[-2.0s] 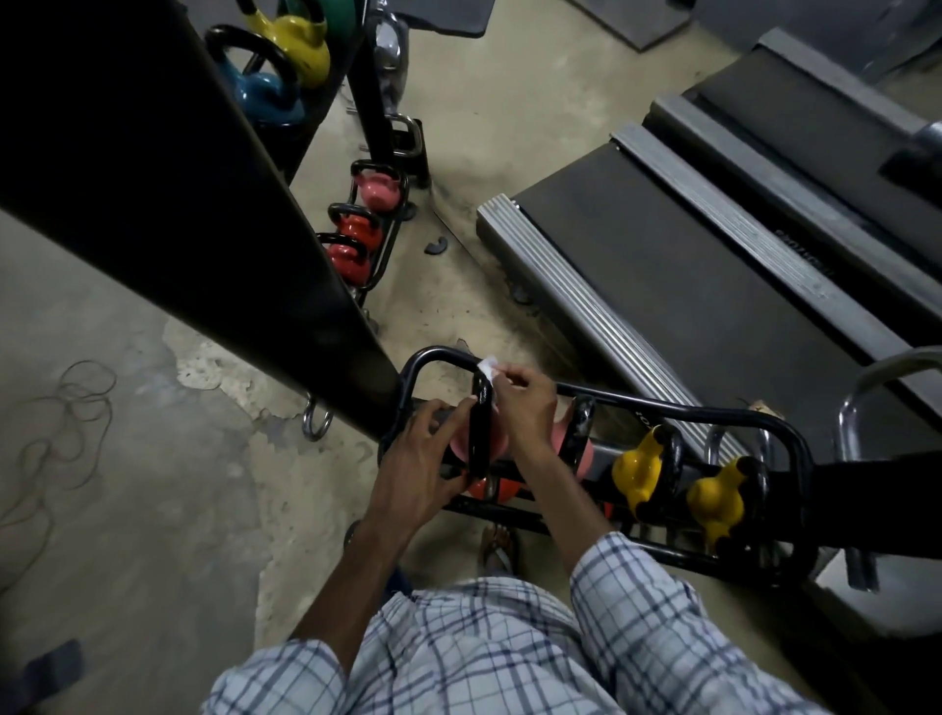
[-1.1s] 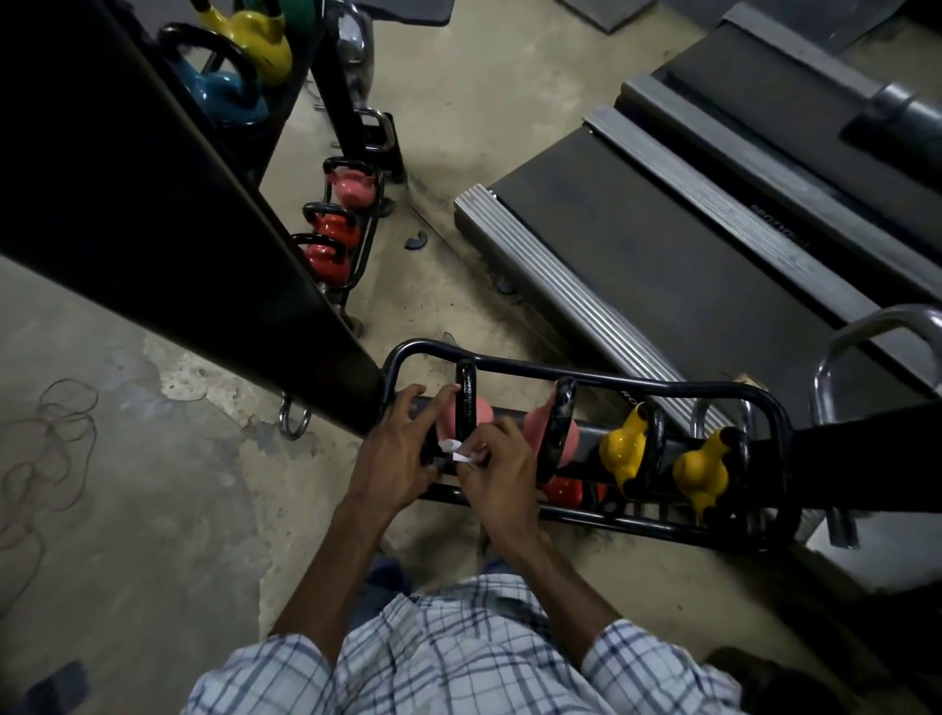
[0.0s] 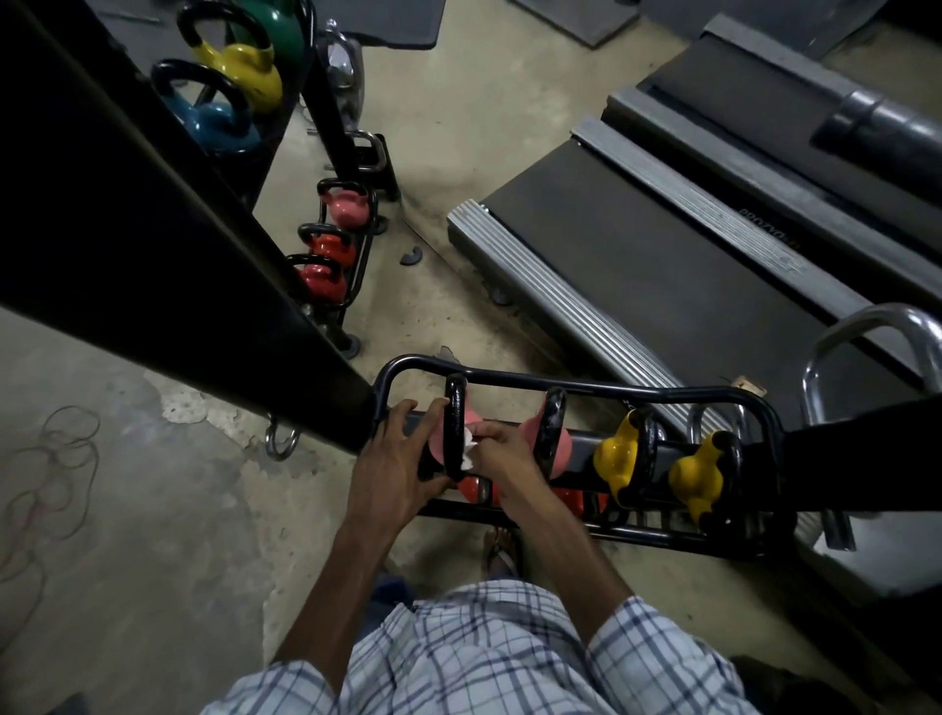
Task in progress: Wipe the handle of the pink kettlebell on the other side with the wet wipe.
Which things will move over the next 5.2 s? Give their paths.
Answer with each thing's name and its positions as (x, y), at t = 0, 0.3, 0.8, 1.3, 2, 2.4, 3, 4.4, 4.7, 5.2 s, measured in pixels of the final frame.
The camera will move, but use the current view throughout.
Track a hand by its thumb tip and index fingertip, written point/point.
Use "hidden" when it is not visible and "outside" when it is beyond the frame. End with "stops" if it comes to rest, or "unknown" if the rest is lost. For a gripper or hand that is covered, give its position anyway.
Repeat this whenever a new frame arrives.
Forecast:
white wet wipe: (468, 447) (491, 433) (560, 402) (555, 390) (549, 449) (545, 481) (559, 457) (548, 389) (550, 452) (557, 381)
left hand: (455, 480)/(437, 399) (456, 485)/(441, 402) (523, 504)/(538, 428) (527, 503)/(536, 429) (528, 495)/(538, 411) (526, 492)/(547, 410) (520, 493)/(540, 411) (541, 485)/(531, 400) (544, 483)/(512, 401) (550, 495)/(521, 407)
right hand: (463, 451)/(457, 438) (492, 430)/(493, 418) (573, 420)/(555, 403) (566, 397)/(553, 389) (539, 462)/(541, 456) (542, 491)/(546, 490) (557, 460)/(536, 444) (549, 392)/(554, 390) (537, 468)/(539, 467) (553, 387)/(565, 388)

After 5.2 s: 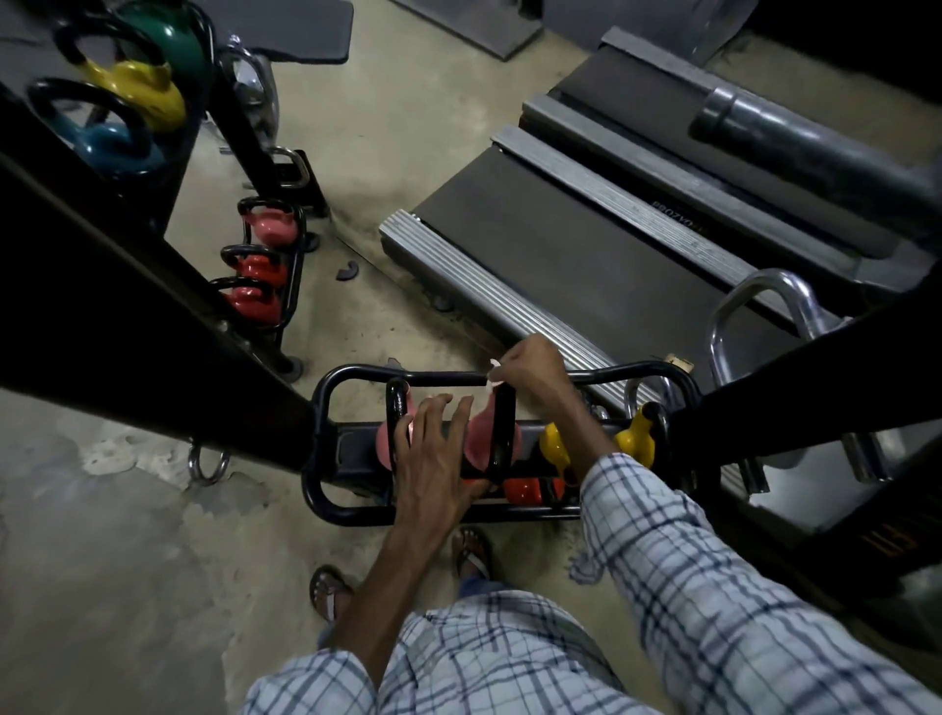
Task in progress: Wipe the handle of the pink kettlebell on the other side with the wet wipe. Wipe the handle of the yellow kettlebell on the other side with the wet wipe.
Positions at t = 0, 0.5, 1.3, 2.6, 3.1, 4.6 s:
white wet wipe: (495, 373) (505, 401) (501, 464) (605, 407) (582, 388) (598, 474)
left hand: (498, 483)/(461, 402) (482, 490)/(483, 394) (483, 482)/(492, 393) (574, 495)/(581, 434) (575, 493)/(578, 433) (573, 491)/(579, 410)
right hand: (492, 379)/(503, 379) (500, 414)/(490, 408) (498, 468)/(508, 476) (611, 415)/(596, 397) (585, 385)/(579, 387) (592, 471)/(593, 472)

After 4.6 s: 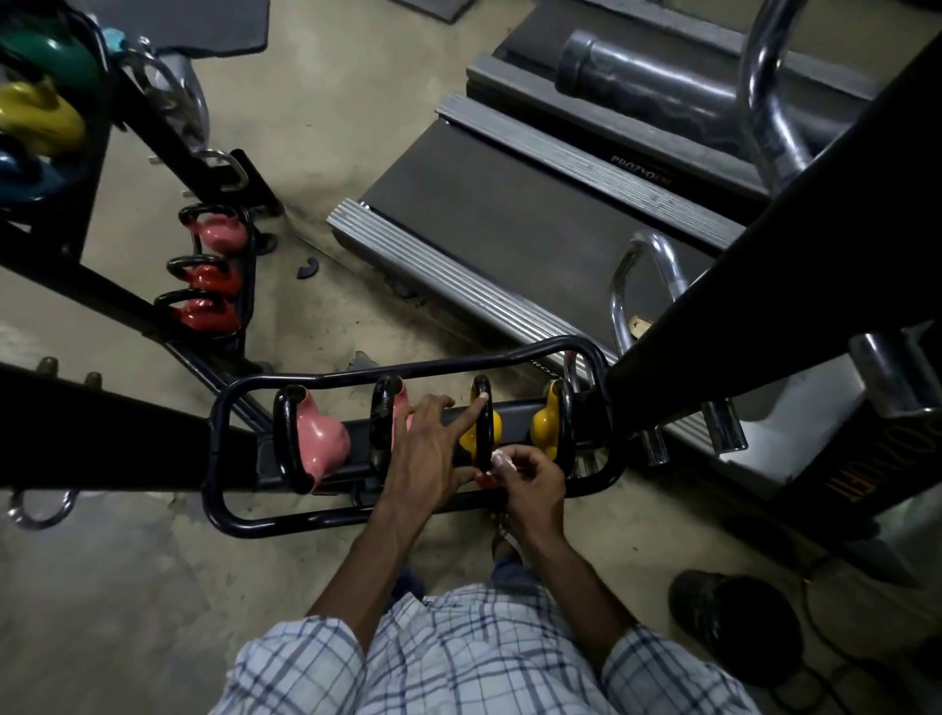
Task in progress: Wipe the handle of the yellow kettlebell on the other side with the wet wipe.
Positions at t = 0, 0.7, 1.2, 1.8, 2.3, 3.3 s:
white wet wipe: (502, 460) (496, 445) (497, 439) (473, 371) (472, 426) (489, 395)
left hand: (477, 480)/(477, 398) (479, 474)/(475, 394) (484, 463)/(473, 387) (482, 479)/(474, 397) (478, 478)/(446, 402) (493, 473)/(475, 391)
right hand: (497, 458)/(496, 459) (485, 443)/(481, 437) (500, 437)/(488, 434) (466, 371)/(472, 370) (471, 429)/(478, 436) (489, 398)/(485, 403)

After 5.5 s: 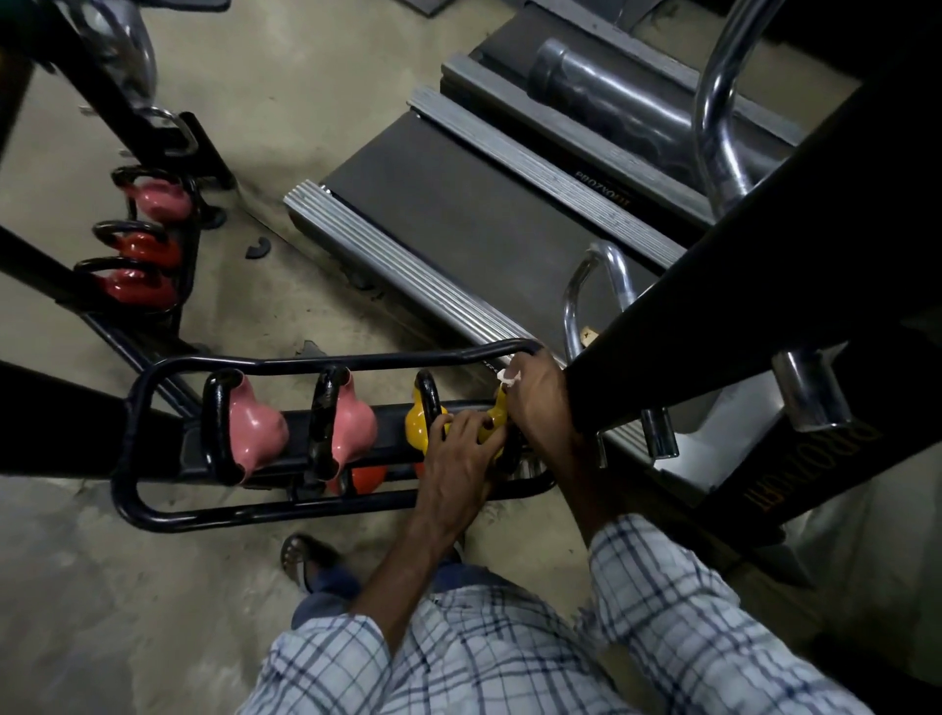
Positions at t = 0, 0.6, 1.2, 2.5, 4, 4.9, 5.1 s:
white wet wipe: (508, 377) (510, 450) (512, 462) (523, 410) (512, 391) (509, 396) (487, 391)
left hand: (488, 482)/(501, 432) (495, 474)/(511, 400) (497, 468)/(508, 385) (483, 479)/(502, 402) (489, 470)/(479, 398) (498, 478)/(491, 386) (503, 471)/(493, 383)
right hand: (524, 372)/(517, 369) (520, 454)/(515, 456) (525, 468)/(522, 461) (525, 413)/(519, 402) (513, 398)/(510, 397) (510, 400)/(496, 395) (508, 397)/(490, 392)

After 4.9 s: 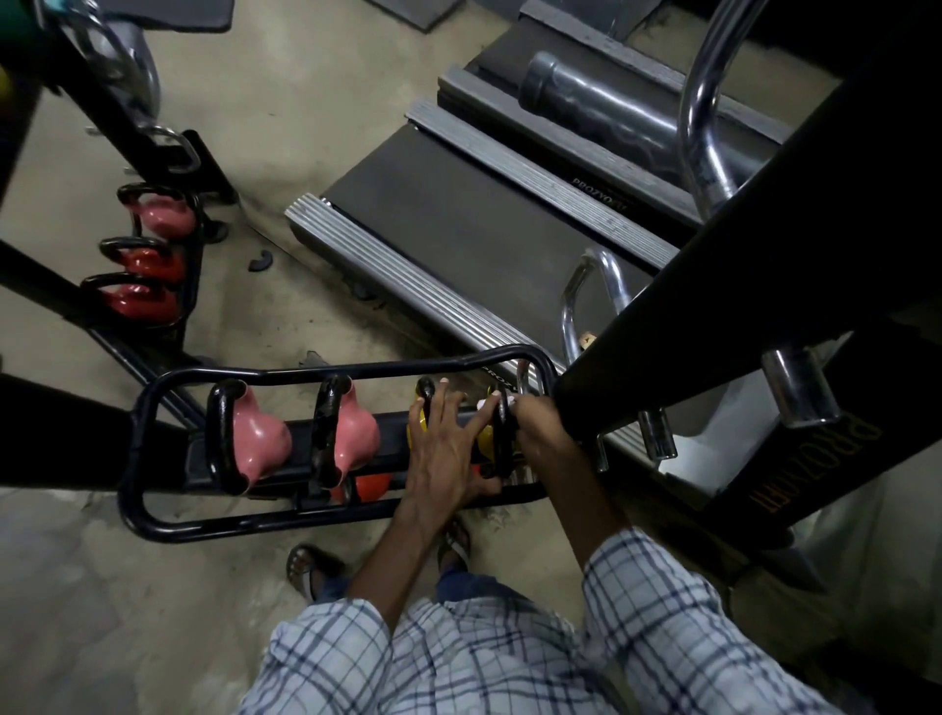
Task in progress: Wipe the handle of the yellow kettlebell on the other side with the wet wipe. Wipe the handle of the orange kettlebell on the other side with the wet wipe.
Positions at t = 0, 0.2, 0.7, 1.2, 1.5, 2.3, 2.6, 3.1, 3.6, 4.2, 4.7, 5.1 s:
white wet wipe: (509, 401) (487, 396) (518, 417) (530, 459) (521, 473) (533, 463) (542, 477) (428, 580) (363, 497) (344, 472) (341, 453) (342, 473)
left hand: (500, 483)/(490, 392) (504, 476)/(493, 388) (502, 465)/(499, 383) (507, 470)/(505, 383) (507, 466)/(506, 380) (517, 469)/(505, 381) (512, 481)/(508, 393) (375, 580)/(375, 530) (338, 553)/(331, 512) (348, 514)/(336, 485) stops
right hand: (511, 406)/(496, 401) (509, 402)/(491, 398) (515, 419)/(510, 414) (515, 459)/(516, 451) (515, 481)/(511, 473) (527, 474)/(528, 449) (538, 483)/(540, 464) (431, 581)/(432, 575) (357, 497)/(362, 489) (346, 471)/(339, 470) (341, 452)/(337, 451) (340, 475)/(341, 473)

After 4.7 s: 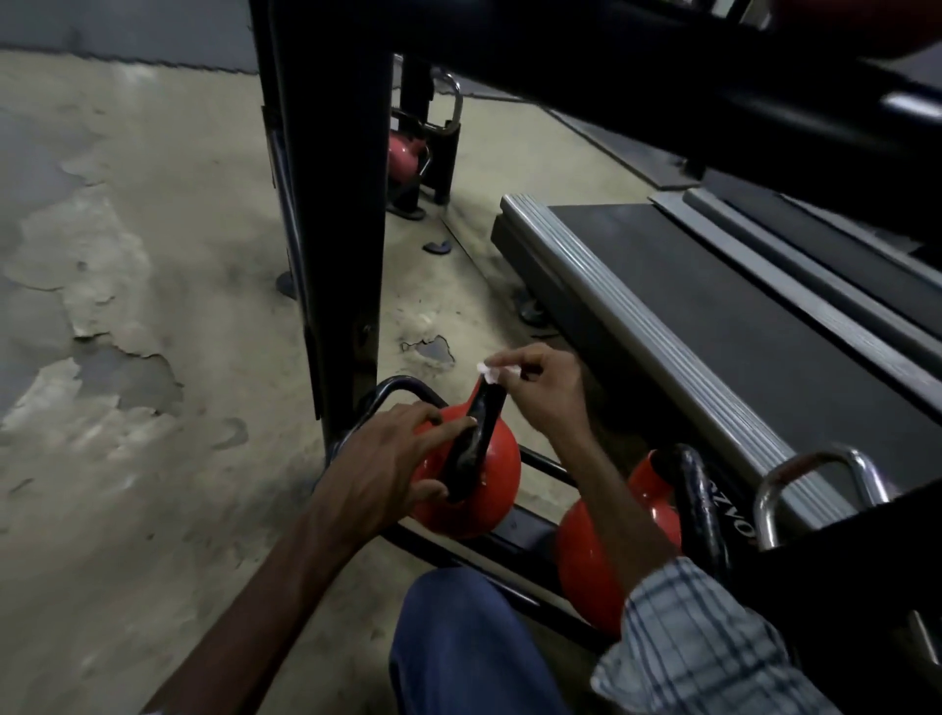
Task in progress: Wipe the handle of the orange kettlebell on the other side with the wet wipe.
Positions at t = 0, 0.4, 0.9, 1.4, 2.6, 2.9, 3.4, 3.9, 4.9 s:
white wet wipe: (495, 372) (482, 400) (473, 406) (476, 495) (504, 350) (489, 351) (486, 371) (486, 364) (436, 464)
left hand: (442, 496)/(465, 415) (441, 490)/(467, 406) (444, 490)/(449, 384) (444, 498)/(478, 397) (451, 495)/(479, 397) (452, 488)/(477, 395) (454, 490)/(475, 400) (453, 488)/(473, 399) (432, 483)/(455, 397)
right hand: (495, 371)/(493, 362) (477, 401)/(481, 398) (471, 404)/(480, 404) (479, 502)/(482, 489) (508, 355)/(512, 351) (489, 348)/(491, 349) (478, 362)/(473, 367) (473, 371)/(477, 360) (432, 496)/(427, 492)

